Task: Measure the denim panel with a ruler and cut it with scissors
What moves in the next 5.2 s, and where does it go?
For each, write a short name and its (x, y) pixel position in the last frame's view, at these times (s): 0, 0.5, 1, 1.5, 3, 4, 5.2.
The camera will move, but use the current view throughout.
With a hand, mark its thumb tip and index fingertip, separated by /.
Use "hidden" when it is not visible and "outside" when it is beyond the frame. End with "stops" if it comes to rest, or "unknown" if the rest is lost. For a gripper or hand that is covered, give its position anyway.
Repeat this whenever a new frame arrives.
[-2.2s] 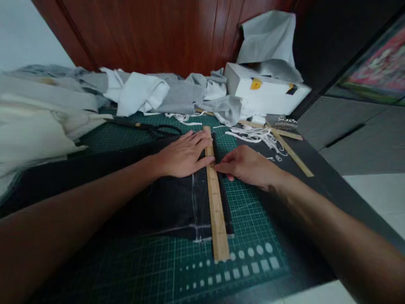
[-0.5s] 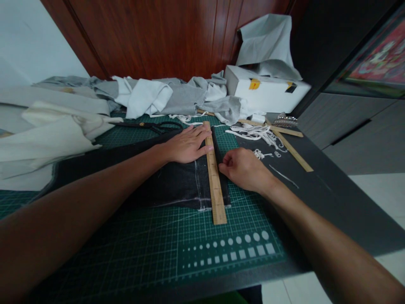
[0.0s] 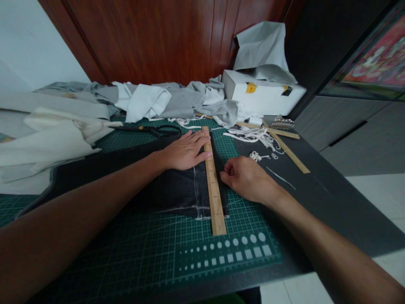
wooden ruler: (212, 179) (214, 182) (213, 184) (214, 186) (211, 185) (213, 189) (211, 185)
left hand: (210, 155)/(209, 141) (212, 157)/(211, 143) (212, 157)/(211, 143) (213, 158)/(211, 144) (208, 159)/(207, 148) (210, 159)/(210, 148) (212, 167)/(209, 147)
right hand: (224, 173)/(226, 180) (226, 175)/(227, 182) (221, 193)/(219, 171) (229, 192)/(223, 171) (224, 196)/(237, 194) (228, 190)/(235, 188) (237, 169)/(229, 169)

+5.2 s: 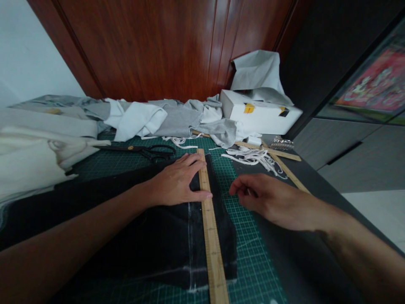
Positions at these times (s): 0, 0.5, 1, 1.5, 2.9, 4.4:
small piece of tailor's chalk: hidden (211, 150) (207, 155) (205, 155) hidden hidden
left hand: (211, 196)/(208, 171) (211, 198)/(206, 171) (212, 198)/(208, 167) (212, 199)/(206, 168) (212, 208)/(205, 173) (212, 208)/(205, 172)
right hand: (240, 202)/(230, 201) (210, 152)/(208, 151) (208, 155)/(207, 155) (208, 154)/(206, 154) (218, 200)/(218, 204) (227, 198)/(228, 198)

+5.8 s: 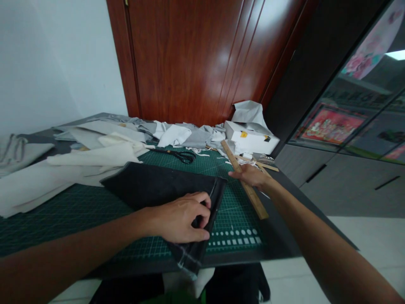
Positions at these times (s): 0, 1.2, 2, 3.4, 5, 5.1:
wooden ruler: (244, 180) hidden (211, 156) (229, 169) hidden (244, 184)
dark denim panel: (170, 194) (169, 215) (189, 205) (187, 216) (183, 216) (182, 219)
left hand: (207, 239)/(201, 233) (148, 173)/(137, 168) (191, 156)/(192, 144) (167, 174)/(173, 169) (218, 186)/(219, 175) (218, 186)/(219, 174)

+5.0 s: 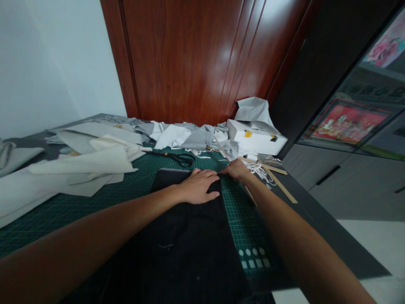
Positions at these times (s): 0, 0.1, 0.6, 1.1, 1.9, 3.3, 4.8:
wooden ruler: hidden (248, 190) (232, 190) (221, 214) (209, 231) (237, 170) (238, 170)
dark denim panel: (180, 228) (180, 230) (179, 235) (180, 222) (184, 196) (190, 200) (189, 200)
left hand: (219, 194)/(220, 181) (219, 194)/(221, 179) (220, 186)/(220, 172) (210, 168)/(210, 169) (212, 157)/(214, 159) (215, 169)/(213, 162) (215, 169)/(212, 166)

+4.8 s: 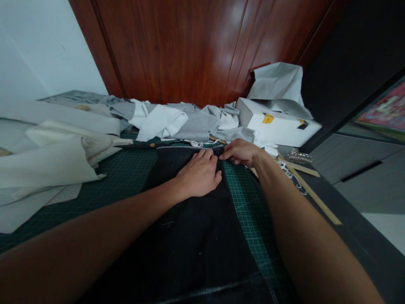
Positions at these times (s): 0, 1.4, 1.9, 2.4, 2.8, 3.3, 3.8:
wooden ruler: (255, 173) hidden (260, 175) (271, 183) (282, 191) (273, 179) (275, 185)
left hand: (221, 172)/(217, 165) (223, 174)/(228, 163) (223, 174)/(227, 162) stops
right hand: (218, 159)/(227, 155) (224, 148)/(226, 148) (225, 148)/(227, 149) unknown

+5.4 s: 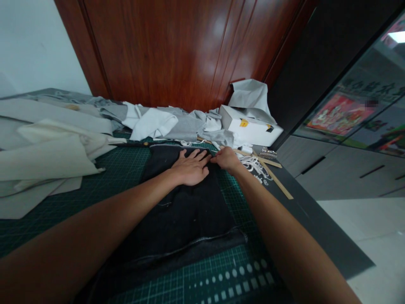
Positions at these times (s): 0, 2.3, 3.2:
left hand: (209, 168)/(210, 157) (217, 175)/(213, 157) (222, 180)/(217, 157)
right hand: (210, 156)/(213, 154) (206, 146)/(208, 144) (212, 155)/(213, 157)

